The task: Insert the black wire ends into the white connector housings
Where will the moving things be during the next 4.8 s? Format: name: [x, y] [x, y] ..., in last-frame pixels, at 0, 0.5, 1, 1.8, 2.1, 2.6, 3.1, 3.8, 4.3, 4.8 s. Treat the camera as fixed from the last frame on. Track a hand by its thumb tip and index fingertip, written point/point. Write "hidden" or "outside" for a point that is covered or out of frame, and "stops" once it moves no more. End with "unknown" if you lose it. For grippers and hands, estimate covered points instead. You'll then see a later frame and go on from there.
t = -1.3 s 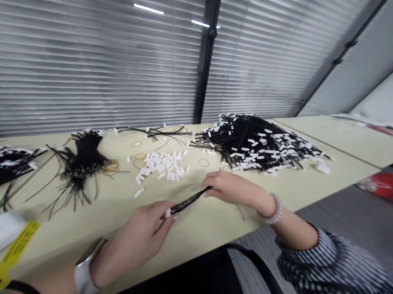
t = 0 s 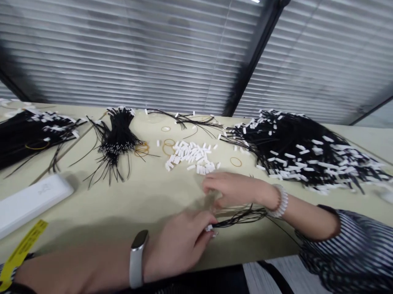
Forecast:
black wire bundle with white connector: [239, 219] [240, 194] [221, 192] [215, 196] [214, 199] [214, 203] [206, 200] [207, 203] [230, 217] [221, 209]
white connector housing: [204, 170] [270, 130] [203, 178] [203, 185] [203, 190] [203, 195] [201, 201] [203, 205] [204, 208] [201, 197]
left hand: [211, 233]/[218, 229] [210, 189]/[209, 192] [200, 193]/[204, 189] [201, 197]/[199, 198] [202, 198]/[200, 198] [202, 202]/[199, 203] [199, 202]/[203, 202] [201, 205]/[205, 206] [202, 209]/[208, 210] [203, 201]/[200, 205]
right hand: [210, 208]/[210, 198] [251, 141]/[246, 135] [204, 175]/[199, 173] [205, 180]/[201, 179] [204, 184]/[200, 185] [204, 192]/[198, 193] [212, 200]/[220, 204] [211, 204]/[218, 210] [210, 206]/[219, 213] [216, 195]/[218, 202]

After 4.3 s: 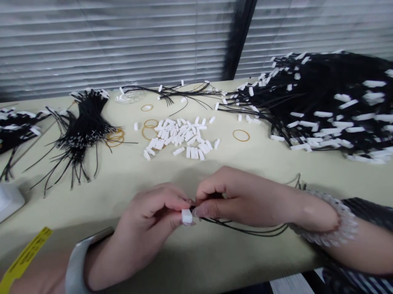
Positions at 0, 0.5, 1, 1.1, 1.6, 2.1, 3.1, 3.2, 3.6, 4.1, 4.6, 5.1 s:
black wire bundle with white connector: [230, 227] [216, 211] [241, 203] [241, 203] [224, 199] [222, 199] [218, 208] [218, 210] [210, 199] [201, 199] [230, 197] [235, 200]
white connector housing: [187, 216] [183, 197] [173, 176] [174, 175] [172, 170] [172, 171] [181, 184] [182, 186] [179, 177] stops
left hand: [188, 213]/[192, 217] [188, 201]/[184, 207] [183, 186]/[179, 191] [184, 185]/[179, 190] [181, 180]/[179, 184] [179, 180]/[179, 186] [193, 196]/[186, 208] [194, 196]/[188, 209] [186, 188]/[183, 196] [187, 189]/[186, 196] [185, 182]/[182, 191] [186, 184]/[183, 195]
right hand: [195, 212]/[213, 220] [208, 190]/[212, 200] [291, 90]/[286, 71] [300, 86]/[301, 63] [212, 162]/[212, 172] [211, 163]/[211, 171] [205, 175]/[200, 181] [203, 176]/[199, 181] [207, 187]/[212, 192] [204, 187]/[210, 198] [244, 156]/[247, 171] unknown

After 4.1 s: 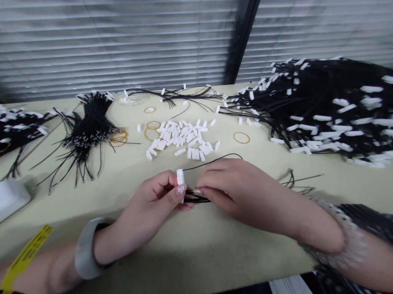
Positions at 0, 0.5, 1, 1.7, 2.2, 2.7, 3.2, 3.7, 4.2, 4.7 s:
black wire bundle with white connector: [201, 198] [230, 196] [234, 197] [212, 200] [212, 204] [206, 206] [214, 206] [210, 209] [215, 202] [205, 194]
white connector housing: [181, 176] [178, 172] [180, 174] [183, 181] [187, 187] [185, 188] [182, 184] [185, 186] [179, 179] [171, 173]
left hand: [188, 188]/[187, 194] [186, 181]/[183, 190] [187, 183]/[184, 194] [190, 191]/[181, 202] [189, 195]/[182, 210] [188, 196]/[184, 211] [189, 195]/[181, 208] [191, 197]/[186, 210] [189, 188]/[182, 199] [182, 181]/[178, 191]
right hand: [205, 187]/[210, 197] [243, 156]/[246, 171] [289, 107]/[315, 15] [199, 172]/[207, 185] [198, 173]/[216, 189] [198, 177]/[210, 191] [199, 172]/[209, 186] [196, 176]/[207, 189] [203, 164]/[212, 168] [214, 183]/[223, 194]

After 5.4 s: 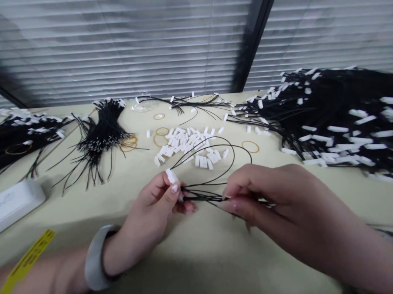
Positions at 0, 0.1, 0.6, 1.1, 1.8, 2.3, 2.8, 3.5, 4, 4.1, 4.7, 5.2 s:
black wire bundle with white connector: [214, 196] [211, 196] [212, 202] [234, 196] [222, 213] [222, 219] [219, 207] [228, 200] [233, 206] [230, 208] stops
white connector housing: [172, 176] [172, 177] [176, 187] [174, 175] [187, 186] [187, 190] [182, 182] [180, 180] [185, 185] [187, 187] stops
left hand: [184, 183]/[182, 192] [184, 184]/[182, 194] [189, 196]/[189, 203] [186, 182]/[184, 192] [194, 195]/[193, 210] [197, 199]/[195, 214] [194, 191]/[190, 203] [190, 188]/[189, 197] [195, 193]/[192, 205] [196, 196]/[192, 207] [196, 199]/[190, 211] [196, 198]/[190, 211]
right hand: [227, 196]/[233, 207] [225, 193]/[237, 211] [223, 192]/[235, 207] [352, 99]/[331, 77] [223, 177]/[222, 188] [221, 182]/[211, 189] [224, 191]/[238, 204] [254, 166]/[255, 174] [241, 173]/[230, 163] [228, 180]/[231, 193] [229, 170]/[241, 191] [224, 173]/[234, 191]

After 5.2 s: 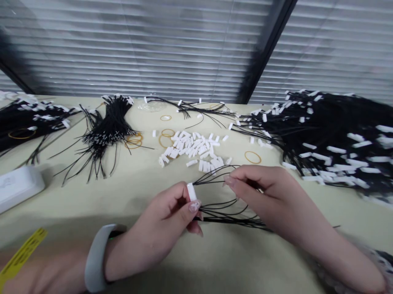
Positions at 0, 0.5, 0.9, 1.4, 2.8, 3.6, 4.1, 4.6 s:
black wire bundle with white connector: [233, 215] [227, 222] [226, 224] [226, 228] [229, 233] [231, 240] [230, 249] [234, 242]
white connector housing: [192, 192] [196, 198] [197, 202] [196, 203] [196, 200] [199, 207] [199, 212] [196, 203]
left hand: [201, 201]/[194, 214] [203, 208]/[196, 223] [203, 211]/[197, 228] [203, 211]/[197, 228] [205, 212]/[194, 225] [209, 219]/[198, 233] [207, 226]/[200, 240] [206, 216]/[194, 229]
right hand: [230, 180]/[239, 198] [225, 189]/[232, 204] [221, 194]/[219, 204] [222, 198]/[216, 208] [228, 196]/[229, 208] [229, 201]/[226, 212] [222, 203]/[221, 214] [225, 192]/[226, 208]

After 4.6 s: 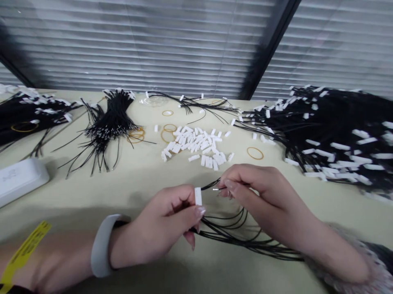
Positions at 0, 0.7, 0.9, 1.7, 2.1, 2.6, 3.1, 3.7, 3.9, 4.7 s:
black wire bundle with white connector: [236, 233] [233, 238] [233, 238] [221, 199] [217, 196] [231, 192] [249, 196] [235, 210] stops
white connector housing: [198, 196] [202, 201] [201, 203] [189, 181] [186, 180] [181, 170] [186, 170] [195, 185] [196, 185] [193, 183]
left hand: [209, 208]/[196, 220] [211, 214]/[202, 227] [211, 216]/[202, 229] [201, 188]/[198, 196] [201, 191]/[196, 196] [194, 178]/[191, 181] [198, 179]/[194, 183] [204, 195]/[203, 203] [205, 195]/[204, 204] [202, 195]/[204, 200]
right hand: [228, 186]/[228, 201] [219, 189]/[228, 207] [216, 192]/[222, 208] [235, 201]/[245, 213] [230, 200]/[239, 215] [249, 176]/[252, 187] [357, 135]/[388, 89] [240, 177]/[240, 187] [243, 177]/[242, 188] [244, 181]/[233, 190]

